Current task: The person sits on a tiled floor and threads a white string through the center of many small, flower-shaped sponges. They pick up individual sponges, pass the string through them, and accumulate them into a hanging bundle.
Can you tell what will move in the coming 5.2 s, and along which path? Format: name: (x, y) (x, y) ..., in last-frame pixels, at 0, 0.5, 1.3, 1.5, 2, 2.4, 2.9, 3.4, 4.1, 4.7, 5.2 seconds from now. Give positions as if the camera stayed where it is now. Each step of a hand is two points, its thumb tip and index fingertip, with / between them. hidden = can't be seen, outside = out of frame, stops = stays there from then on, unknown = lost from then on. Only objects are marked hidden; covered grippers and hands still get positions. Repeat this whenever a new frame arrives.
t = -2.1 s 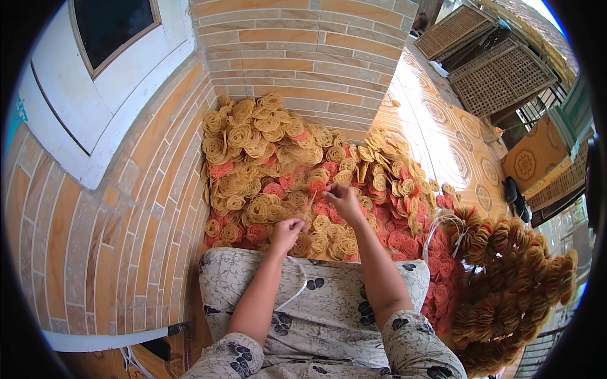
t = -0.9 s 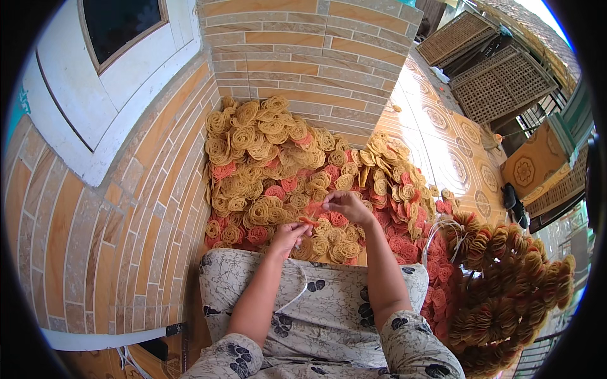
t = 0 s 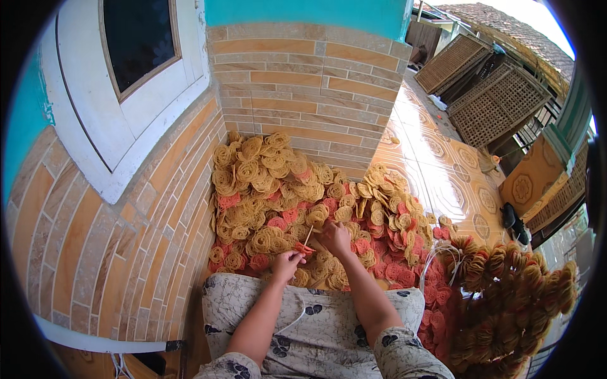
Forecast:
white string with needle and threaded sponges: (303, 248) (304, 249) (305, 246) (309, 250) (314, 250) (315, 249) (313, 246) (310, 252) (303, 263) (307, 267) (312, 269)
yellow flower-shaped sponge: (319, 237) (313, 233) (306, 243) hidden hidden hidden hidden hidden hidden hidden hidden
yellow flower-shaped sponge: hidden hidden (320, 220) (326, 223) (327, 229) (317, 246) hidden hidden hidden hidden hidden
yellow flower-shaped sponge: hidden hidden hidden hidden hidden (330, 225) (316, 240) hidden hidden hidden hidden
yellow flower-shaped sponge: hidden hidden hidden hidden hidden hidden hidden hidden (318, 232) (314, 244) hidden
left hand: (302, 254)/(304, 257) (302, 253)/(304, 255) (303, 252)/(306, 254) (308, 255)/(310, 256) (311, 257)/(312, 257) (311, 256)/(313, 257) (309, 254)/(312, 254) (307, 245)/(308, 239) (300, 243)/(305, 248) (307, 253)/(308, 255) (309, 264)/(309, 263)
right hand: (324, 234)/(328, 228) (321, 232)/(321, 230) (324, 218)/(324, 213) (331, 225)/(328, 217) (331, 234)/(330, 217) (334, 227)/(331, 218) (329, 230)/(325, 223) (316, 230)/(316, 229) (322, 232)/(324, 229) (323, 246)/(325, 241) (334, 238)/(336, 236)

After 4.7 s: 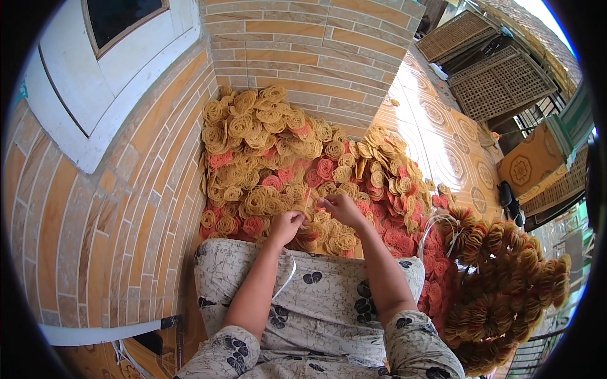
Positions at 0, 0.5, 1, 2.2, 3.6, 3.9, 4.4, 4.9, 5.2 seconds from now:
red flower-shaped sponge: hidden hidden hidden hidden (325, 194) (322, 193) (317, 193) stops
right hand: (321, 207)/(322, 203) (332, 199)/(333, 197) (332, 196)/(333, 191) (324, 198)/(327, 193) (331, 197)/(328, 183) (327, 194)/(324, 187) (323, 192)/(318, 190) (322, 193)/(322, 186) (326, 193)/(326, 185)

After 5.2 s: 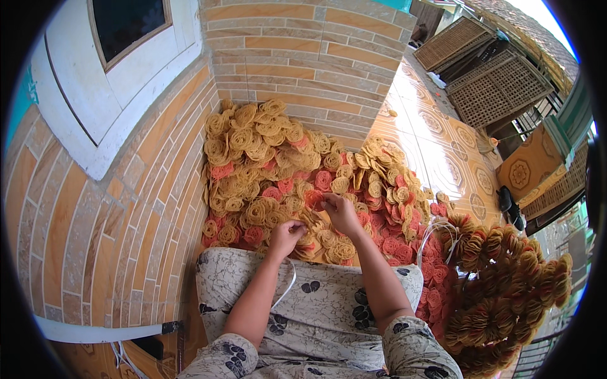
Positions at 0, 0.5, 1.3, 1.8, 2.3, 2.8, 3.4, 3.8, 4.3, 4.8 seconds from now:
white string with needle and threaded sponges: (307, 233) (306, 237) (304, 238) (302, 235) (302, 234) (306, 238) (309, 237) (329, 232) (328, 227) (325, 232)
red flower-shaped sponge: (314, 200) (310, 222) (305, 227) (301, 219) (301, 219) hidden hidden hidden hidden hidden
red flower-shaped sponge: (323, 180) (323, 180) (323, 180) (323, 180) (323, 180) (316, 196) (312, 219) (343, 221) (336, 222) hidden
left hand: (305, 227)/(303, 225) (296, 217)/(292, 206) (305, 223)/(302, 221) (296, 211)/(291, 215) (298, 212)/(295, 212) (308, 219)/(309, 219) (309, 221)/(309, 214) (309, 236)/(298, 212) (336, 236)/(318, 203) (328, 224)/(323, 217)
right hand: (324, 204)/(324, 196) (315, 210)/(316, 200) (335, 202)/(342, 196) (365, 203)/(366, 203) (333, 188)/(334, 182) (324, 193)/(321, 197) (319, 211)/(324, 208) (348, 196)/(355, 194) stops

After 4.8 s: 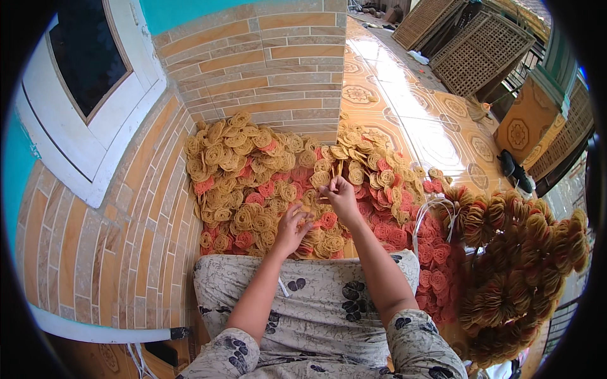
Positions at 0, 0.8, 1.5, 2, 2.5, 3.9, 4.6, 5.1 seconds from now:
white string with needle and threaded sponges: (308, 227) (289, 240) (288, 241) (294, 238) stops
yellow flower-shaped sponge: hidden hidden (356, 176) (308, 198) (290, 225) (289, 229) hidden hidden
yellow flower-shaped sponge: hidden hidden hidden hidden (313, 198) (301, 203) (295, 222) hidden
left hand: (310, 219)/(306, 213) (287, 226)/(292, 231) (290, 229)/(292, 229) (296, 232)/(295, 232) stops
right hand: (321, 185)/(330, 187) (332, 243)/(320, 218) (347, 199)/(349, 189) (315, 199)/(316, 198) (306, 215)/(308, 204) (306, 200)/(308, 201) (307, 209)/(308, 205) (306, 205)/(306, 197)

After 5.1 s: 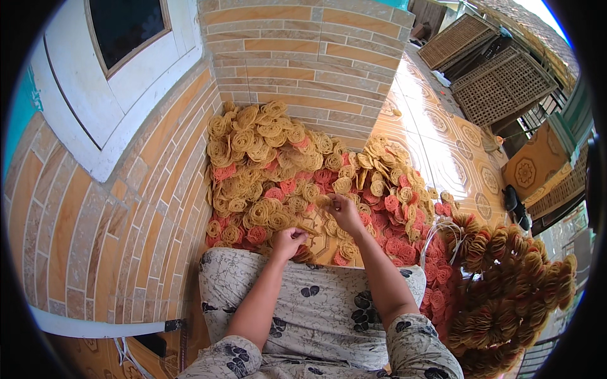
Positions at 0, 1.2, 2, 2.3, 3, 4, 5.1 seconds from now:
yellow flower-shaped sponge: (323, 202) (310, 225) hidden hidden hidden hidden hidden
yellow flower-shaped sponge: hidden (327, 203) (327, 201) (325, 199) (315, 216) hidden hidden
right hand: (325, 208)/(325, 200) (331, 205)/(335, 201) (334, 204)/(337, 200) (332, 203)/(335, 199) (326, 216)/(325, 212) (332, 198)/(332, 199) (334, 204)/(334, 202)

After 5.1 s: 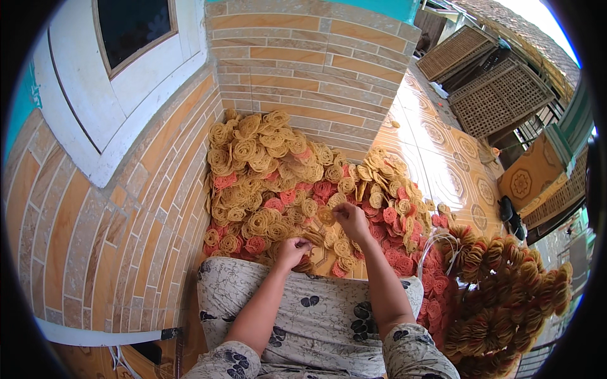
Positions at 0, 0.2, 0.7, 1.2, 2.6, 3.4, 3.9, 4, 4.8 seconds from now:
white string with needle and threaded sponges: (311, 241) (311, 240) (313, 239) (313, 238) (310, 235) (300, 231) (303, 231) (304, 232) (321, 251)
yellow flower-shaped sponge: (326, 215) (319, 226) hidden hidden hidden hidden hidden hidden hidden
yellow flower-shaped sponge: hidden hidden (332, 213) (320, 224) hidden hidden hidden hidden hidden
yellow flower-shaped sponge: hidden hidden hidden (336, 206) (335, 206) (309, 202) (311, 212) (308, 220) hidden
left hand: (311, 244)/(309, 244) (310, 243)/(308, 243) (311, 244)/(308, 243) (309, 243)/(306, 242) (306, 244)/(304, 243) (299, 239)/(298, 239) (301, 237)/(301, 238) (303, 238)/(302, 238) (326, 244)/(324, 233)
right hand: (333, 215)/(334, 213) (334, 217)/(336, 213) (338, 214)/(341, 214) (335, 224)/(333, 221) (342, 209)/(347, 199) (318, 209)/(317, 208) (322, 215)/(322, 210) (328, 213)/(327, 208) (332, 227)/(333, 226)

